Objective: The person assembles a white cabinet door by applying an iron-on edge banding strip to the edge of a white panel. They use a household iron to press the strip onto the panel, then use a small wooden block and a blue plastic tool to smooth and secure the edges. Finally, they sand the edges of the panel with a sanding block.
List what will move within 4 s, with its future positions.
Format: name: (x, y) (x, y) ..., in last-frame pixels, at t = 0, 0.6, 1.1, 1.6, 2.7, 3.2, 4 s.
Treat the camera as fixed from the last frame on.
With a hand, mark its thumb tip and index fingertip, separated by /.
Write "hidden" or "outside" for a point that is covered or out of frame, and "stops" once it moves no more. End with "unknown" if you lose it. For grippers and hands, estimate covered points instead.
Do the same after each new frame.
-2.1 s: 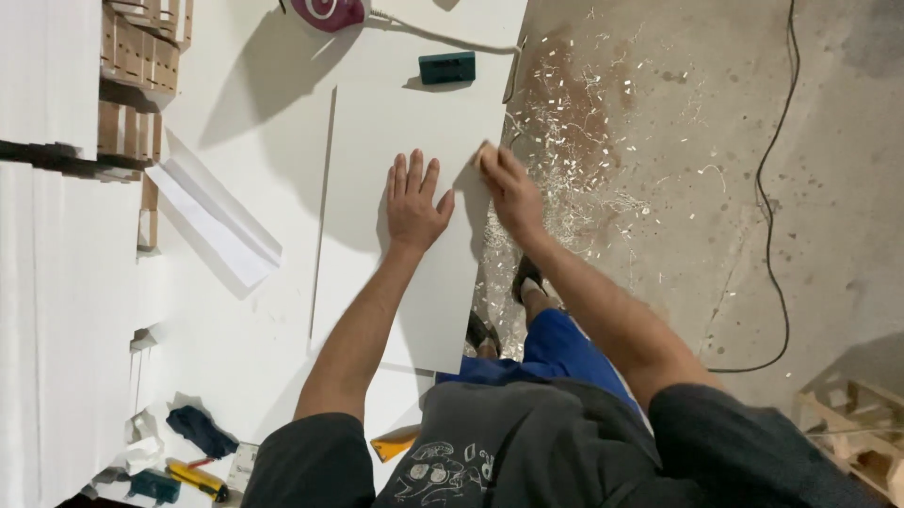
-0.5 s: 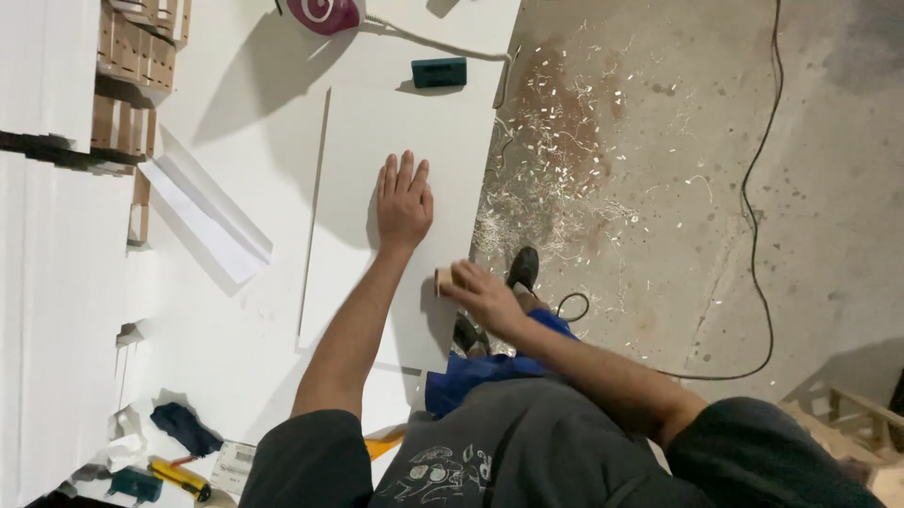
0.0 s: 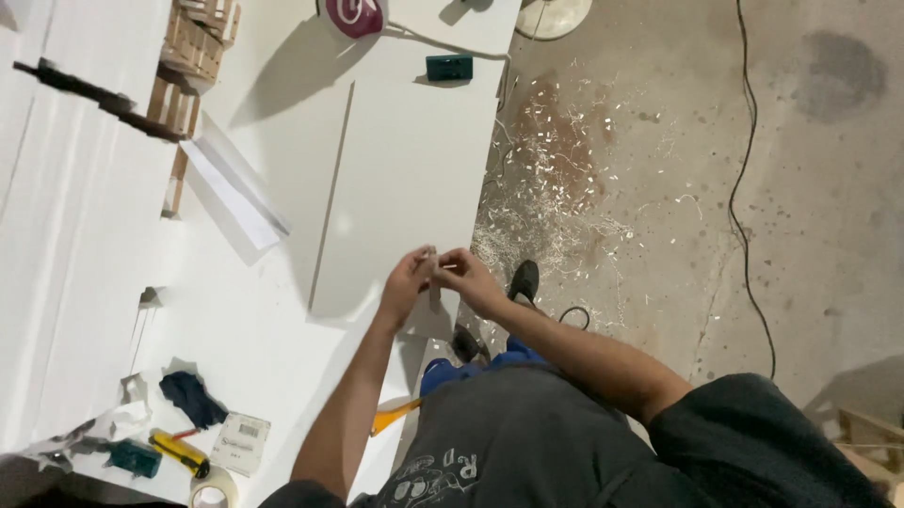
white rectangular panel: (404, 209) (404, 209) (404, 209) (404, 209) (403, 193) (367, 170) (374, 172)
wooden sanding block: (431, 265) (305, 350) (301, 358) stops
left hand: (425, 250)/(426, 242) (322, 341)/(291, 344) (492, 267)/(451, 247) (490, 295)/(449, 288) (422, 319)/(428, 327) (340, 391)/(350, 362) (304, 184)/(285, 219)
right hand: (434, 272)/(441, 261) (454, 294)/(436, 242) (513, 153)/(483, 107) (521, 143)/(492, 133) (478, 160)/(454, 161) (388, 183)/(372, 184) (463, 161)/(464, 166)

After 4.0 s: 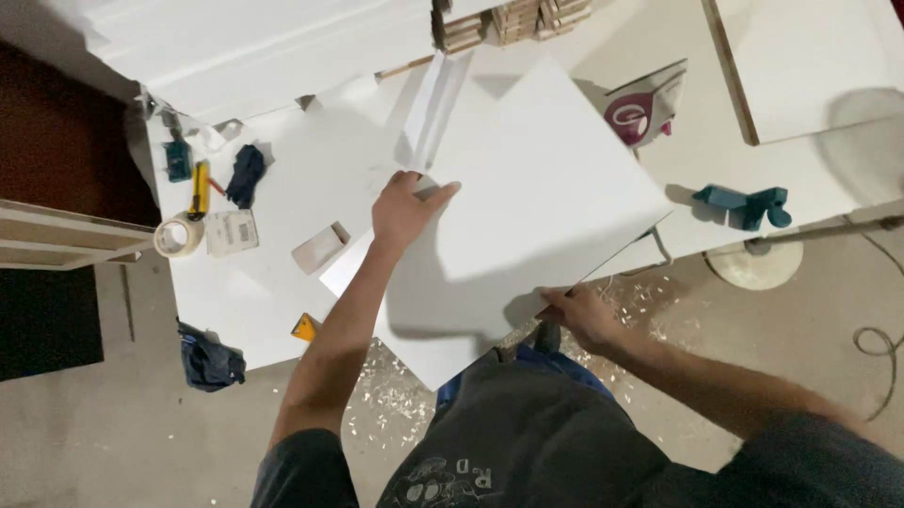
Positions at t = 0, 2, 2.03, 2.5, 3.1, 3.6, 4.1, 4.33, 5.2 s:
white rectangular panel: (494, 226) (484, 244) (484, 244) (484, 244) (484, 244) (484, 244) (484, 244) (478, 240) (475, 260)
teal plastic edge trimmer: (627, 214) (627, 214) (627, 214) (627, 214) (627, 214) (627, 214) (626, 218) (613, 285) (387, 375)
right hand: (546, 292)/(544, 292) (531, 305)/(530, 309) (530, 306)/(529, 309) (530, 326)/(531, 328) (514, 343)/(515, 348) (597, 269)/(598, 274) (632, 235)/(648, 210) (600, 299)/(624, 275) (392, 378)/(405, 367)

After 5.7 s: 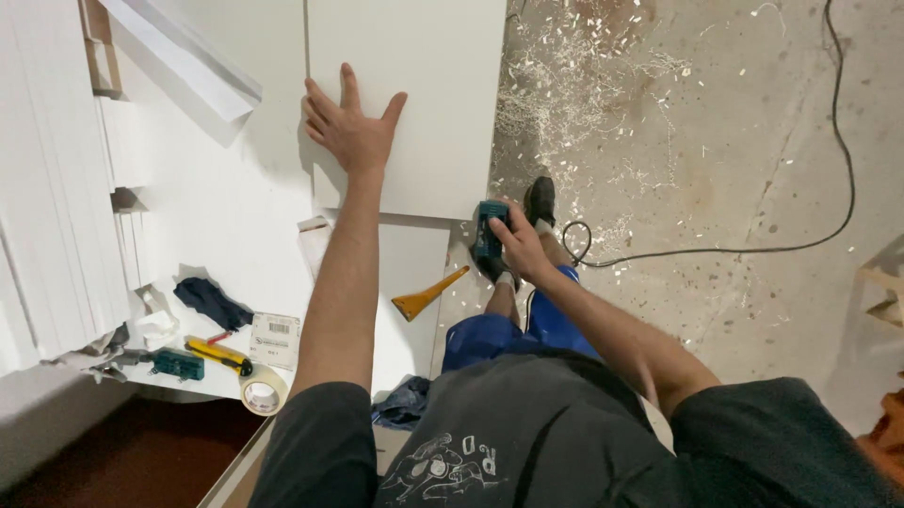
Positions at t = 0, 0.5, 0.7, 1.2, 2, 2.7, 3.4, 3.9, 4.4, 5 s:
white rectangular panel: (404, 66) (404, 66) (404, 66) (404, 66) (410, 33) (396, 45) stops
wooden sanding block: (314, 244) (314, 244) (314, 244) (314, 244) (314, 244) (314, 244) (314, 244) (332, 239) (453, 285) (475, 328)
teal plastic edge trimmer: (490, 229) (487, 239) (487, 232) (503, 123) outside (462, 206) (299, 301) stops
yellow plastic scraper: (425, 296) (425, 296) (425, 296) (425, 296) (425, 296) (425, 296) (385, 306) stops
left hand: (401, 93)/(344, 66) (405, 105)/(347, 75) (405, 103)/(348, 75) (404, 106)/(354, 72) (403, 90)/(357, 59) (454, 195)/(444, 169) (316, 309)/(274, 296) (351, 258)/(310, 239) (439, 293)/(452, 282) (459, 362)/(455, 346)
right hand: (494, 219)/(492, 202) (484, 223)/(490, 206) (485, 214)/(491, 201) (490, 93)/(496, 100) outside (469, 218)/(465, 187) (389, 321)/(377, 299) (433, 277)/(429, 263) (457, 285)/(452, 252) (493, 313)/(492, 296)

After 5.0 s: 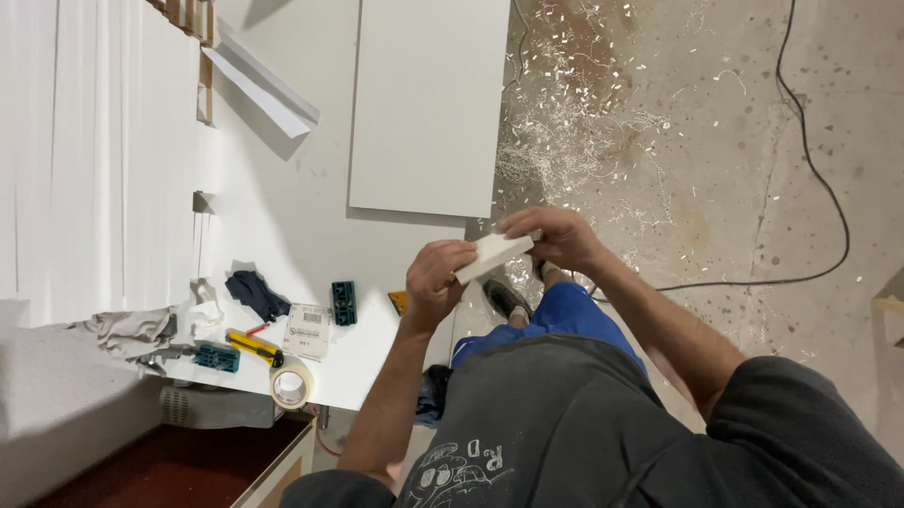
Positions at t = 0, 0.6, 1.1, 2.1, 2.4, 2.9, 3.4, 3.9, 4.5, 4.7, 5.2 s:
wooden sanding block: (494, 254) (491, 250) (494, 249) (545, 216) (527, 203) (486, 196) (489, 139) (493, 51) outside outside (496, 26)
left hand: (482, 265)/(479, 255) (485, 262)/(479, 254) (492, 254)/(482, 258) (452, 205)/(439, 194) (460, 147)/(443, 129) (460, 116)/(441, 91) (462, 118)/(444, 90) stops
right hand: (509, 249)/(507, 232) (511, 254)/(520, 237) (507, 263)/(517, 226) (555, 188)/(535, 188) (535, 189)/(534, 180) (485, 210)/(490, 190) (486, 161)/(486, 144) (487, 66)/(489, 55) outside outside (504, 16)/(497, 20)

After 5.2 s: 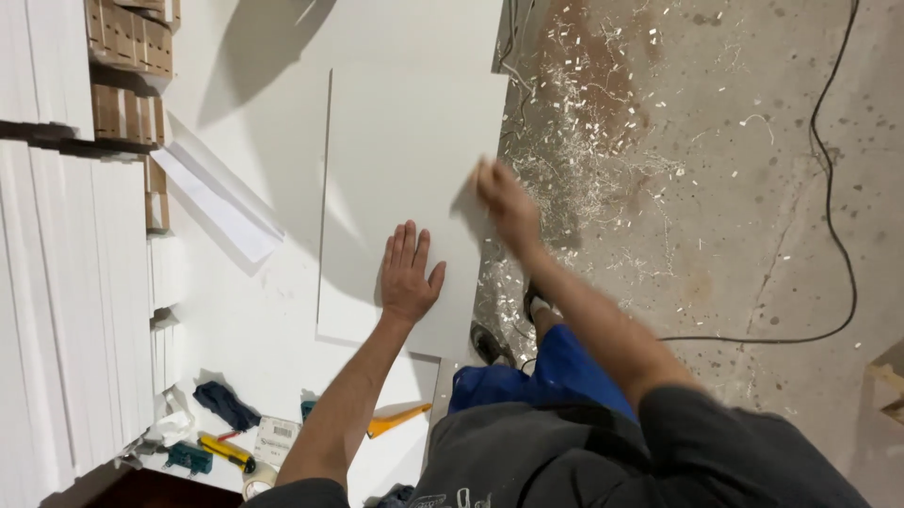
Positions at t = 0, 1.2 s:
wooden sanding block: (482, 175) (432, 398)
right hand: (490, 178)/(482, 176) (428, 404)/(429, 398)

